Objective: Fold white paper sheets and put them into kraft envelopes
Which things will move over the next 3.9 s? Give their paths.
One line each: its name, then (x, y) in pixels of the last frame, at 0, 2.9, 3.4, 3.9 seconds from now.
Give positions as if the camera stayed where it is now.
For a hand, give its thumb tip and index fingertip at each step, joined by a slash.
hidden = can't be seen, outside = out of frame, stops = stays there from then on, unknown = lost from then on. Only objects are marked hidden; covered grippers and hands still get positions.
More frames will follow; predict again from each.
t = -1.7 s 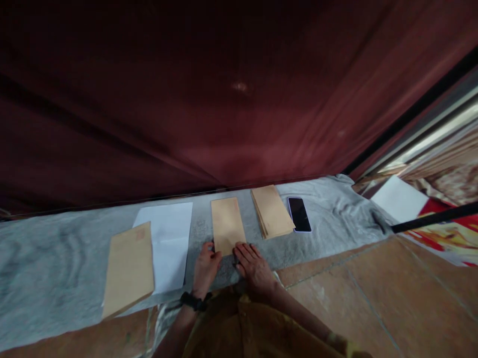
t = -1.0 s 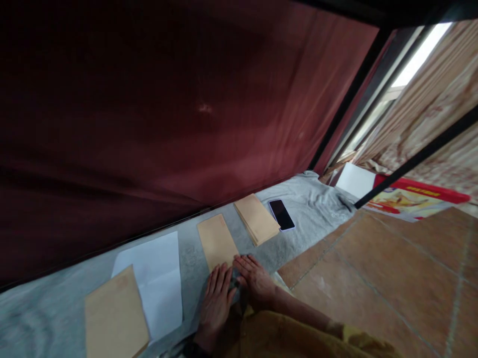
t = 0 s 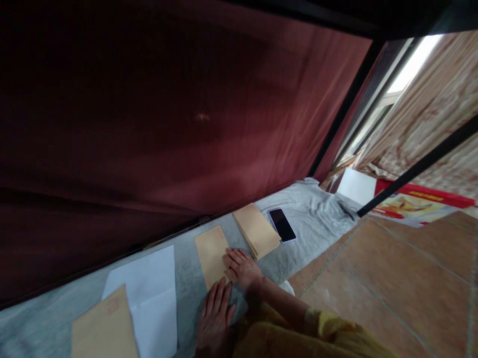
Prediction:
right hand: (227, 272)/(223, 258) (256, 226)/(253, 218) (257, 229)/(255, 216) (262, 234)/(261, 221)

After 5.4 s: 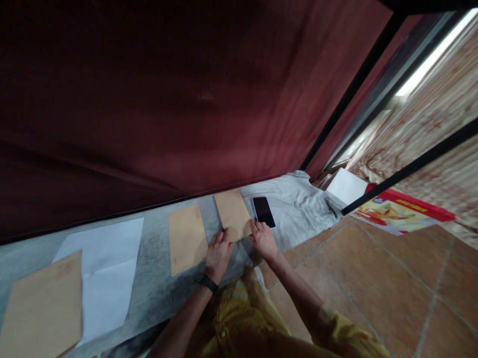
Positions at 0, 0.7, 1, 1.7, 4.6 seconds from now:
left hand: (231, 243)/(231, 231) (231, 241)/(232, 234) (230, 245)/(229, 234) (178, 270)/(170, 257) (183, 281)/(190, 288)
right hand: (251, 236)/(249, 221) (251, 234)/(250, 221) (252, 236)/(250, 222) (206, 256)/(203, 240) (203, 263)/(210, 263)

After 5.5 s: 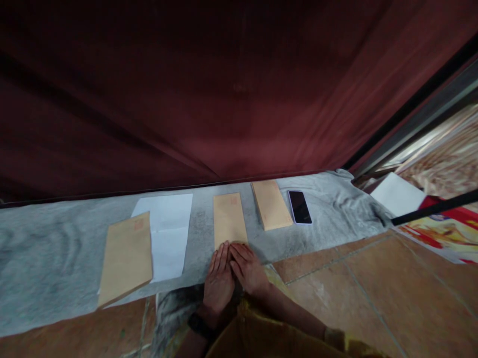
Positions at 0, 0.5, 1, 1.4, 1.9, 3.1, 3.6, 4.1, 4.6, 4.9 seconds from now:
kraft envelope: (230, 221) (229, 222) (228, 221) (228, 221) (228, 221) (229, 219) (231, 214) (230, 218) (230, 225) (247, 208)
left hand: (227, 268)/(232, 247) (231, 269)/(225, 249) (239, 264)/(237, 246) (233, 264)/(228, 247) (226, 269)/(225, 249) (222, 243)/(216, 247) (229, 239)/(229, 242) (241, 249)/(240, 247) (231, 254)/(229, 249) (247, 238)/(246, 233)
right hand: (232, 263)/(227, 248) (236, 263)/(234, 247) (244, 262)/(240, 244) (244, 261)/(239, 245) (233, 266)/(228, 250) (238, 261)/(233, 246) (249, 240)/(240, 231) (245, 244)/(246, 248) (252, 242)/(252, 246) (270, 230)/(268, 233)

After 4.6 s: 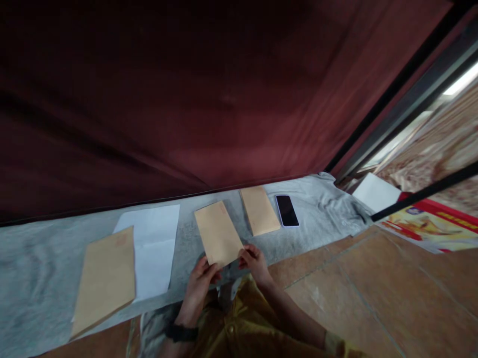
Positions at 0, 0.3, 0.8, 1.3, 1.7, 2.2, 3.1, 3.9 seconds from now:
kraft envelope: (218, 234) (235, 216) (261, 205) (261, 208) stops
left hand: (220, 264)/(218, 259) (235, 246)/(235, 240) (260, 225)/(254, 218) (256, 227)/(252, 220) (255, 228)/(249, 219) (256, 230)/(252, 219) (255, 233)/(254, 222) (251, 240)/(250, 228)
right hand: (240, 249)/(241, 254) (258, 235)/(257, 239) (280, 219)/(280, 221) (279, 223)/(278, 221) (278, 223)/(277, 221) unknown

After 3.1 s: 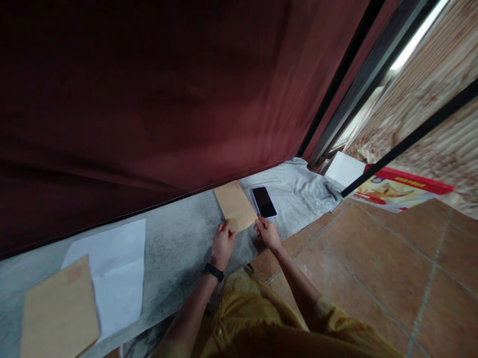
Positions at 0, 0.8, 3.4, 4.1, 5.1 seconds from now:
white paper sheet: (114, 273) (114, 273) (175, 260) (177, 260) (138, 229)
left hand: (234, 233)/(232, 221) (229, 240)/(227, 228) (100, 294)/(99, 287) (150, 261)/(152, 262) (92, 240)/(92, 242)
right hand: (257, 220)/(254, 216) (262, 224)/(260, 217) (201, 241)/(201, 240) (204, 242)/(208, 237) (185, 207)/(190, 207)

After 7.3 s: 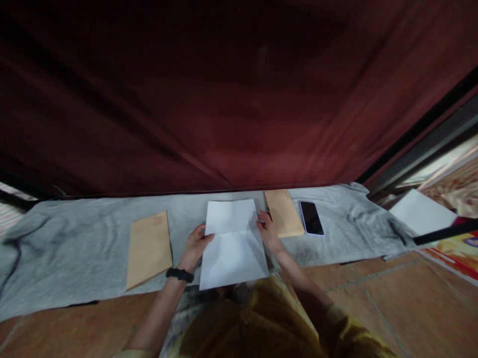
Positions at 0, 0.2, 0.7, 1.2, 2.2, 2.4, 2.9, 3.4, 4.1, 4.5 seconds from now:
white paper sheet: (233, 240) (230, 241) (228, 242) (231, 239) (230, 226) stops
left hand: (219, 234)/(211, 228) (215, 237)/(208, 229) (213, 242)/(211, 233) (204, 253)/(209, 243) (209, 239)/(201, 228) (209, 238)/(203, 228) stops
right hand: (256, 222)/(257, 214) (262, 241)/(253, 230) (259, 249)/(250, 235) (255, 251)/(248, 244) (255, 238)/(254, 224) (255, 238)/(252, 225) (255, 237)/(251, 228) (256, 237)/(250, 228) stops

